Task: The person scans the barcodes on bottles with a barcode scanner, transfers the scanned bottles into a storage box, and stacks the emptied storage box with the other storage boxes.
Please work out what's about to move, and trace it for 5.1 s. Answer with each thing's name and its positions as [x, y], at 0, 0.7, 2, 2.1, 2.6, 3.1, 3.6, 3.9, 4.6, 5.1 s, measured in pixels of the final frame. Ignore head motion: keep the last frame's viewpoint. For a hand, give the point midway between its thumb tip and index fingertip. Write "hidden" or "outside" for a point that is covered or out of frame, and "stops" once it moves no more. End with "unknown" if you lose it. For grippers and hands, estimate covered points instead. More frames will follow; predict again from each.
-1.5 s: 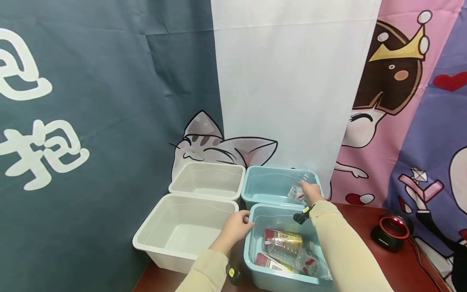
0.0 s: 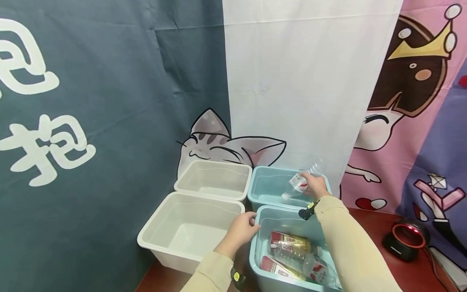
clear water bottle with red and white label: [303, 179] [289, 171] [281, 173] [282, 173] [267, 174] [252, 177] [223, 193] [223, 193] [223, 193] hidden
right hand: [305, 177] [296, 166] [289, 165] [289, 166] [276, 168] [262, 173] [254, 179] [258, 180] [267, 182] [276, 201]

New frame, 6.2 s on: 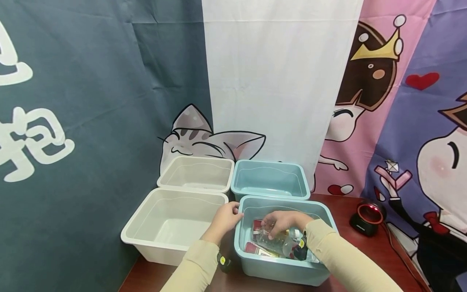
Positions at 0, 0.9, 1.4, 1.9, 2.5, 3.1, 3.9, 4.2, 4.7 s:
clear water bottle with red and white label: [282, 245] [288, 241] [300, 243] [305, 236] [306, 223] [307, 215] [307, 205] [310, 210] [306, 213]
left hand: [241, 211] [241, 210] [241, 209] [247, 204] [271, 210] [279, 217] [276, 214] [277, 219] [276, 223]
right hand: [266, 235] [270, 235] [275, 222] [281, 206] [291, 192] [297, 187] [305, 182] [304, 185] [284, 209]

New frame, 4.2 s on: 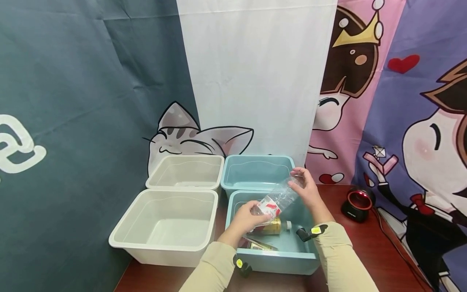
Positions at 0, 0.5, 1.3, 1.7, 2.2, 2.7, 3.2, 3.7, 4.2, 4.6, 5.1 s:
clear water bottle with red and white label: [276, 203] [270, 209] [272, 214] [273, 213] [276, 207] [277, 204] [270, 197] [269, 196] [262, 189] [262, 188] [266, 184]
left hand: [266, 213] [265, 217] [268, 217] [261, 203] [255, 199] [259, 201] [262, 203] [265, 208] [261, 201] [261, 200] [259, 197]
right hand: [291, 177] [272, 202] [268, 217] [271, 212] [271, 203] [271, 192] [272, 187] [272, 187] [268, 191] [265, 196] [267, 193]

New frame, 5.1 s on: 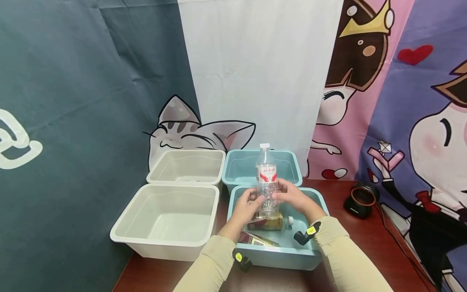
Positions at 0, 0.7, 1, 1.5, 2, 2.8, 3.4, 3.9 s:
clear water bottle with red and white label: [268, 181] [284, 165] [298, 160] [325, 159] [350, 170] [360, 194] [359, 203] [360, 207]
left hand: [261, 194] [246, 192] [235, 199] [231, 204] stops
right hand: [269, 189] [285, 175] [299, 171] [328, 171] [353, 181] [365, 206] [371, 217] [374, 220]

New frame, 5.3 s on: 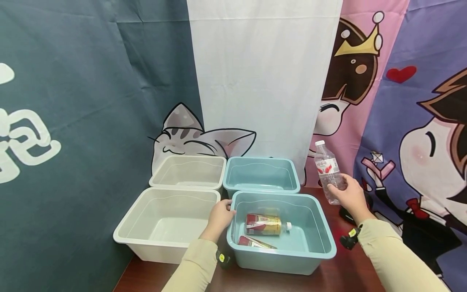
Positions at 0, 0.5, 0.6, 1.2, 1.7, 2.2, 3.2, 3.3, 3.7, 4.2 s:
clear water bottle with red and white label: [329, 173] [314, 166] [310, 165] [287, 166] [265, 169] [243, 179] [239, 196] [239, 196] [235, 188] [232, 183]
right hand: [336, 182] [323, 171] [319, 170] [295, 167] [275, 170] [258, 172] [235, 187] [235, 187] [236, 183] [233, 178]

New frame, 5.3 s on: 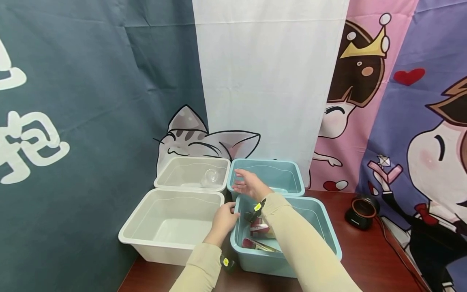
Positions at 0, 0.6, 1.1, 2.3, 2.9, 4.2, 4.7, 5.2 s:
drink bottle with gold and dark red label: [263, 227] [263, 227] [263, 227] [271, 229] [271, 222] [277, 213] stops
left hand: [237, 210] [236, 210] [236, 209] [237, 209] [239, 207] [269, 211] [268, 213] [266, 215]
right hand: [235, 173] [248, 181] [258, 208] [277, 235] [276, 228] [278, 216] [279, 219] [278, 207]

